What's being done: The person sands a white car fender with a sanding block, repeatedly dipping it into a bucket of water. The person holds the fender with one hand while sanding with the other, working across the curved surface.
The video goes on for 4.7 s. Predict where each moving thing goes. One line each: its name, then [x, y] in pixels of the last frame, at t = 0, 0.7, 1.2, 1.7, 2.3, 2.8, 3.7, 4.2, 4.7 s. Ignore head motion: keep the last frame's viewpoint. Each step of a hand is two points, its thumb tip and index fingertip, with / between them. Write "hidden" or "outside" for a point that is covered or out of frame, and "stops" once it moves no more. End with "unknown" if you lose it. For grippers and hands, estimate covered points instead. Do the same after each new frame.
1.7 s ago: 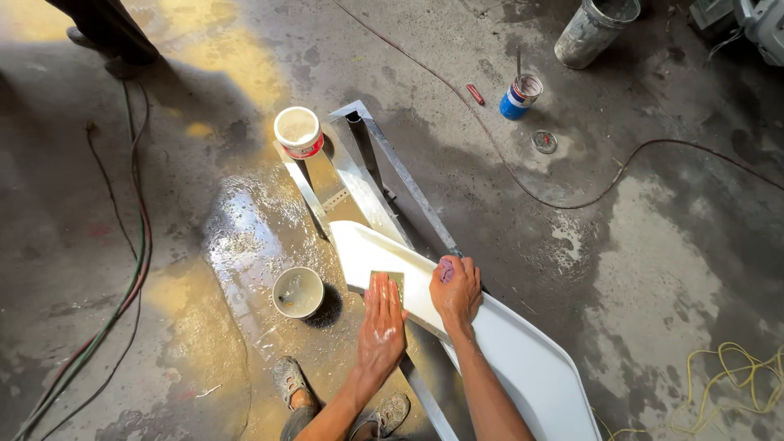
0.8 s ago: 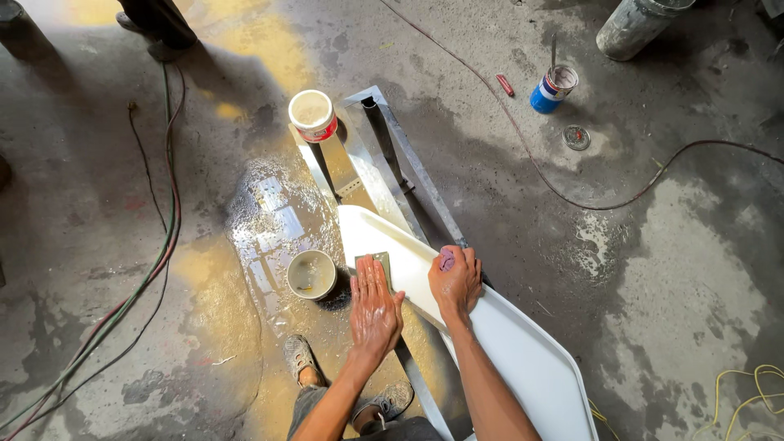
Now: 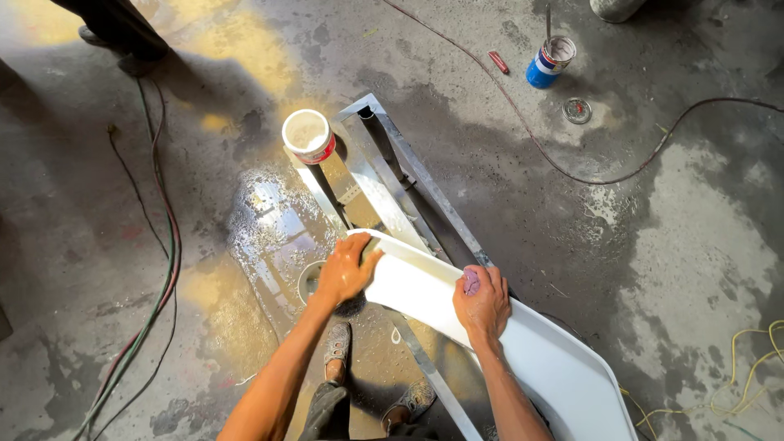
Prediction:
white car fender: [551, 361] [543, 357] [553, 369] [563, 377] [562, 375] [580, 390] [576, 379] [579, 388] [580, 387]
green sanding block: [361, 252] [377, 244] [401, 310] [380, 263] [413, 263] [440, 289] [419, 293] [380, 266] [484, 316]
purple cloth: [472, 282] [485, 295] [484, 290] [475, 281] [454, 259] [547, 327] stops
left hand: [378, 256]/[374, 245] [383, 270]/[380, 255] [418, 322]/[392, 276] [417, 299]/[382, 269] [447, 293]/[418, 260] [469, 307]/[434, 274] [445, 312]/[410, 285] [428, 287]/[387, 265] [478, 309]/[446, 273]
right hand: [462, 280]/[467, 272] [476, 290]/[481, 279] [475, 287]/[480, 279] [465, 277]/[471, 273] [447, 240]/[448, 257] [543, 318]/[551, 326] [538, 315]/[547, 321] stops

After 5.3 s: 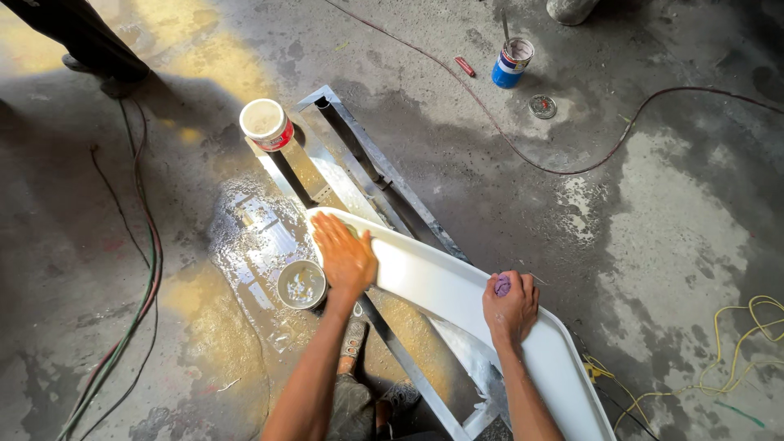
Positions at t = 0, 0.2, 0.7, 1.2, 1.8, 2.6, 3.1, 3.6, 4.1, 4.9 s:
white car fender: [535, 343] [492, 311] [453, 281] [468, 292] [526, 336] [531, 342] [533, 341] [538, 344] [541, 347] [534, 343]
green sanding block: [344, 234] [409, 265] [327, 226] [402, 259] [329, 232] [357, 241] [400, 275] [346, 236] [371, 241] [359, 248]
left hand: [382, 242]/[344, 225] [415, 266]/[380, 238] [377, 236]/[332, 219] [408, 263]/[373, 237] [382, 251]/[342, 232] [394, 251]/[353, 234] [402, 270]/[366, 243] [386, 246]/[353, 224] [402, 248]/[368, 230] [400, 267]/[360, 246]

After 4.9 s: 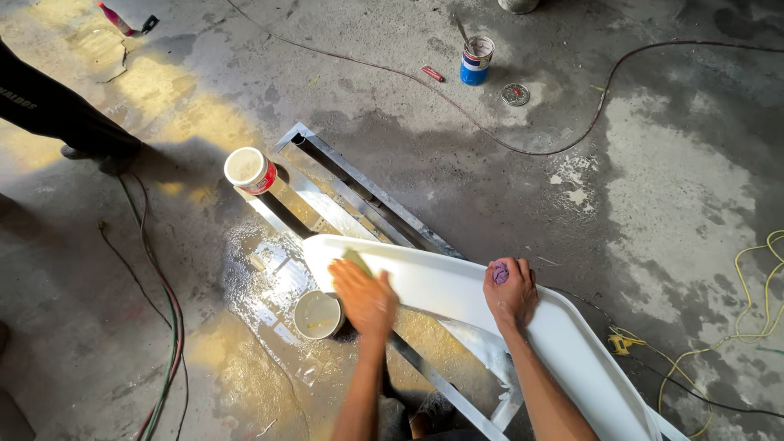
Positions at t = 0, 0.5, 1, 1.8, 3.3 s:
green sanding block: [355, 265] [400, 292] [343, 260] [366, 252] [414, 287]
left hand: [396, 275]/[356, 263] [406, 288]/[365, 273] [382, 270]/[342, 257] [402, 260]/[367, 247] [420, 289]/[383, 264]

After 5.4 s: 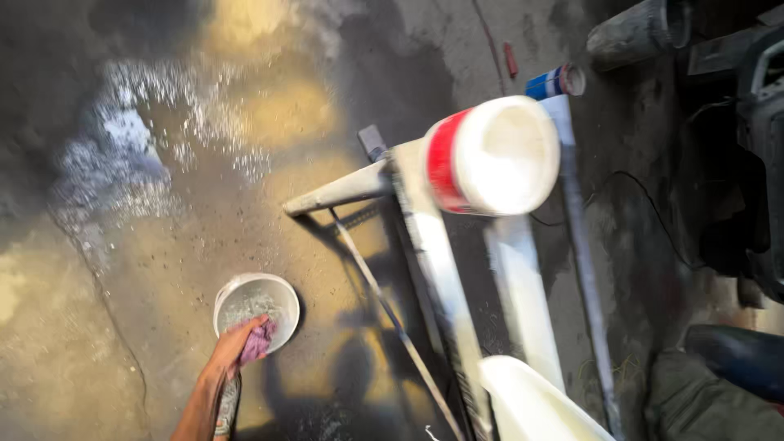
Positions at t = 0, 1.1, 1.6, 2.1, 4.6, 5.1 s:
white car fender: [539, 410] outside outside outside hidden hidden
purple cloth: [256, 342] [591, 434] outside outside hidden hidden
left hand: [279, 295]/[282, 305] [601, 428]/[602, 421] outside outside unknown
right hand: [360, 425]/[354, 406] outside outside outside outside outside

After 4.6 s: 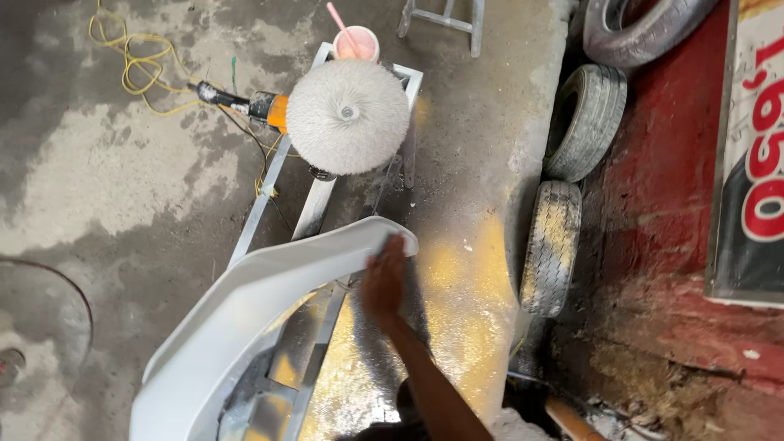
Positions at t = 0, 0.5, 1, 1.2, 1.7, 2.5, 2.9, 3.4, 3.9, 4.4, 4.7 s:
white car fender: hidden hidden [235, 312] [215, 336] [195, 366] [188, 386] [197, 374] stops
green sanding block: [391, 247] [387, 230] [297, 278] [340, 245] [235, 292] [174, 383] [250, 312] [333, 273] [331, 278] [327, 282] [387, 246]
right hand: [364, 258]/[387, 237] [377, 239]/[397, 220] [304, 292]/[314, 258] [311, 274]/[330, 243] [218, 330]/[222, 296] [193, 397]/[185, 359] [260, 334]/[262, 299] [310, 298]/[330, 266] [285, 328]/[299, 287] [343, 287]/[357, 256] [372, 254]/[393, 235]

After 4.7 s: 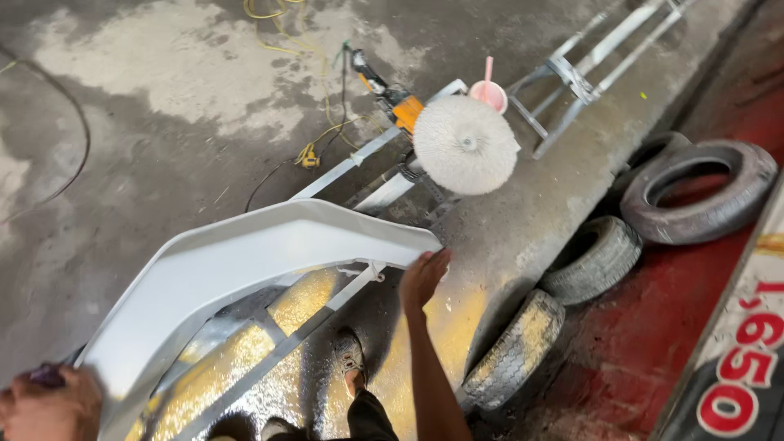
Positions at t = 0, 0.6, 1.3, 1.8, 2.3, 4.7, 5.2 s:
white car fender: [214, 263] [168, 288] [151, 309] [185, 281] [202, 272] hidden hidden
green sanding block: [435, 254] [82, 367] [164, 270] [120, 310] [115, 311] [379, 251] [436, 263]
purple cloth: [47, 376] [50, 379] outside outside outside hidden hidden
left hand: [60, 372]/[36, 378] outside/[24, 382] outside outside outside unknown
right hand: [422, 252]/[443, 248] [61, 419]/[61, 366] [126, 310]/[143, 272] [131, 329]/[133, 289] [150, 309]/[143, 272] [381, 263]/[412, 251] [422, 258]/[444, 257]

